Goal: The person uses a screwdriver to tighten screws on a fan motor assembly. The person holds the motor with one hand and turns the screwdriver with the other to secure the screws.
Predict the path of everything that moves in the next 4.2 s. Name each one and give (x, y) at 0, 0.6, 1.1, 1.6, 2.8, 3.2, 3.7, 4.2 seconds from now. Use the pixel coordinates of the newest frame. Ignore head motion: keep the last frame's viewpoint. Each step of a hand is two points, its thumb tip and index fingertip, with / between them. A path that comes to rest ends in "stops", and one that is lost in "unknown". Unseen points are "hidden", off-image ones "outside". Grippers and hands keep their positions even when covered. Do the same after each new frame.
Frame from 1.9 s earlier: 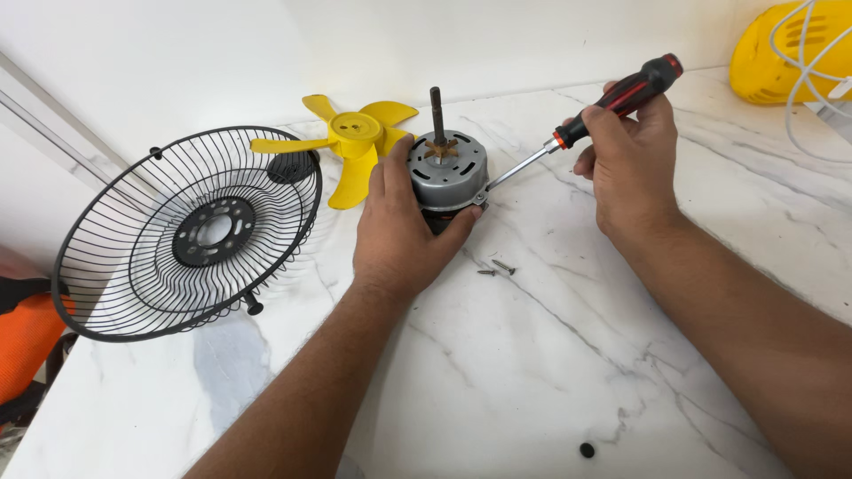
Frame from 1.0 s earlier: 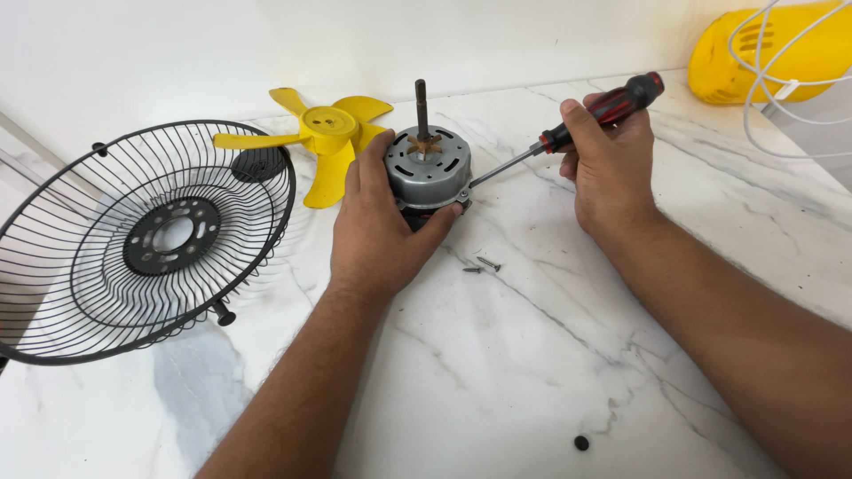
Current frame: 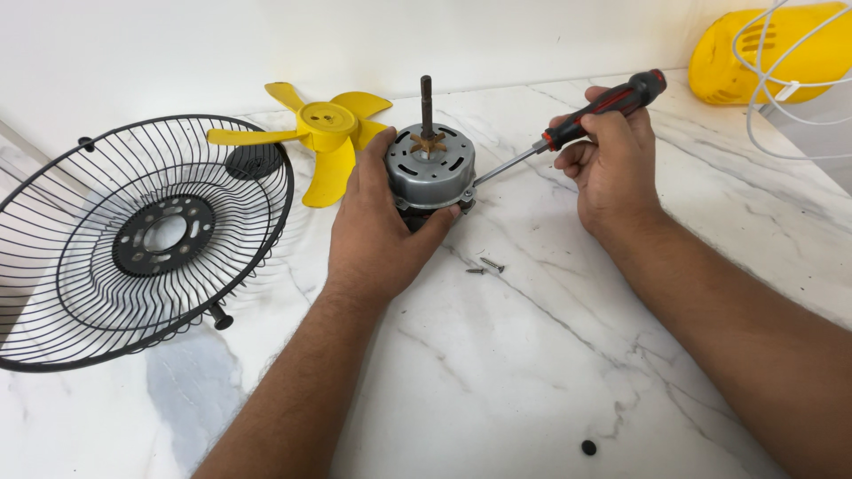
right hand: (594, 115)/(594, 96) (576, 99)/(588, 104) (574, 100)/(587, 103) (585, 101)/(589, 104) (590, 112)/(591, 102) (577, 108)/(581, 99) (582, 107)/(584, 96) (593, 112)/(588, 96)

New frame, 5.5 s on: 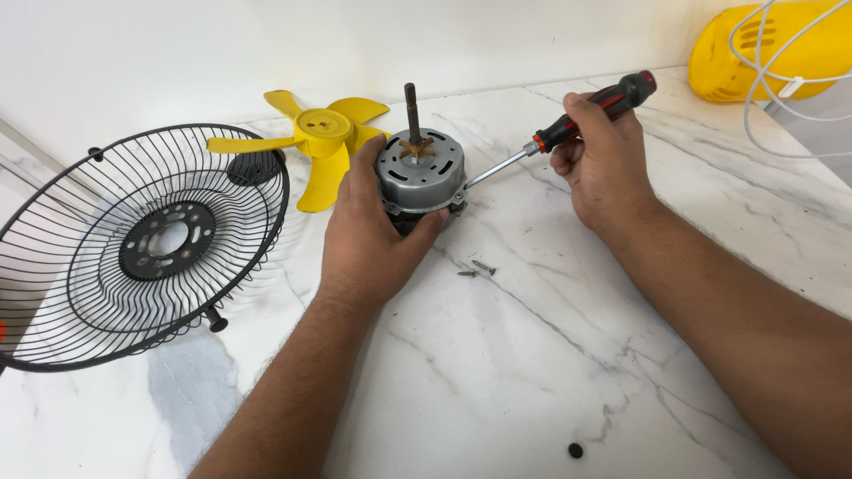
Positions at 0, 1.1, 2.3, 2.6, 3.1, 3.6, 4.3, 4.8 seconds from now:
right hand: (572, 94)/(577, 104) (564, 98)/(571, 100) (577, 116)/(581, 99) (577, 99)/(578, 98) (573, 113)/(577, 97) (559, 98)/(571, 100) (564, 101)/(575, 100) (570, 96)/(577, 98)

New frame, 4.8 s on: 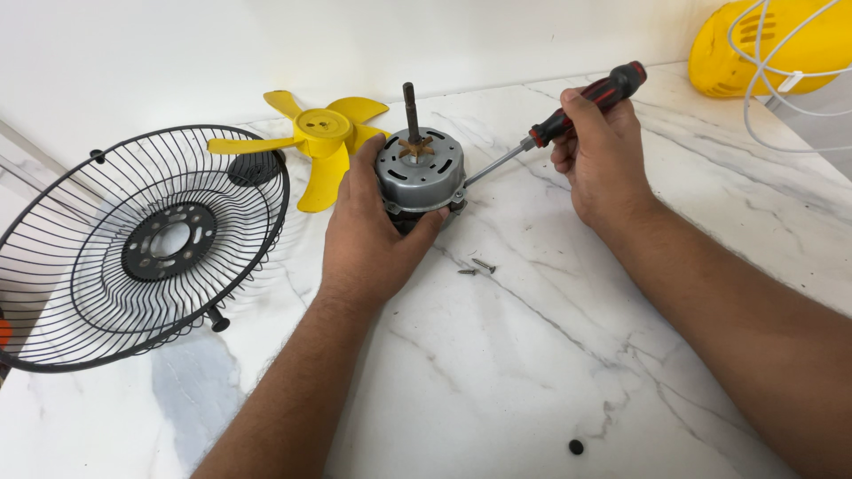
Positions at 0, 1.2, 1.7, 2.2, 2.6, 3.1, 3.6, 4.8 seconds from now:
right hand: (569, 93)/(576, 95) (574, 94)/(570, 91) (579, 118)/(575, 93) (561, 101)/(570, 86) (559, 99)/(569, 92) (563, 93)/(572, 95) (570, 96)/(574, 96) (559, 98)/(568, 99)

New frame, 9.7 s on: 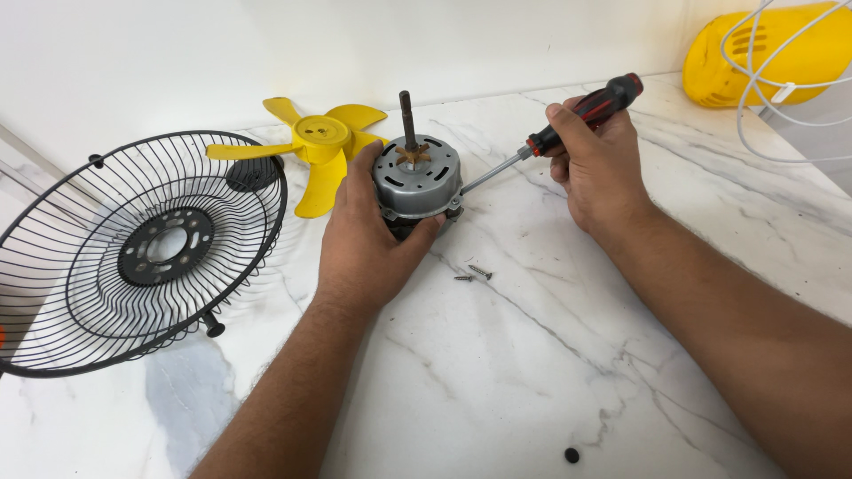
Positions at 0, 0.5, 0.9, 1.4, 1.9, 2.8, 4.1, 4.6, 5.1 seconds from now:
right hand: (554, 108)/(568, 105) (567, 108)/(571, 108) (566, 106)/(573, 107) (568, 120)/(572, 105) (556, 109)/(569, 104) (561, 103)/(568, 106) (568, 120)/(568, 105) (567, 115)/(570, 100) (552, 106)/(565, 108)

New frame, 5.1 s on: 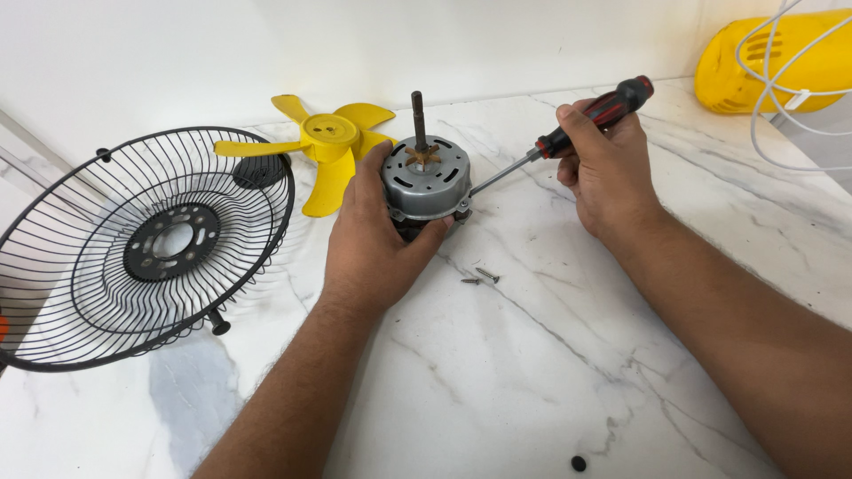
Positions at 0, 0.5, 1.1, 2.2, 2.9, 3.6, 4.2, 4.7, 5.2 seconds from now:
right hand: (563, 110)/(576, 111) (563, 117)/(577, 111) (581, 122)/(581, 104) (581, 115)/(577, 106) (567, 110)/(579, 109) (586, 122)/(582, 104) (565, 109)/(576, 110) (580, 114)/(578, 111) (580, 123)/(579, 108)

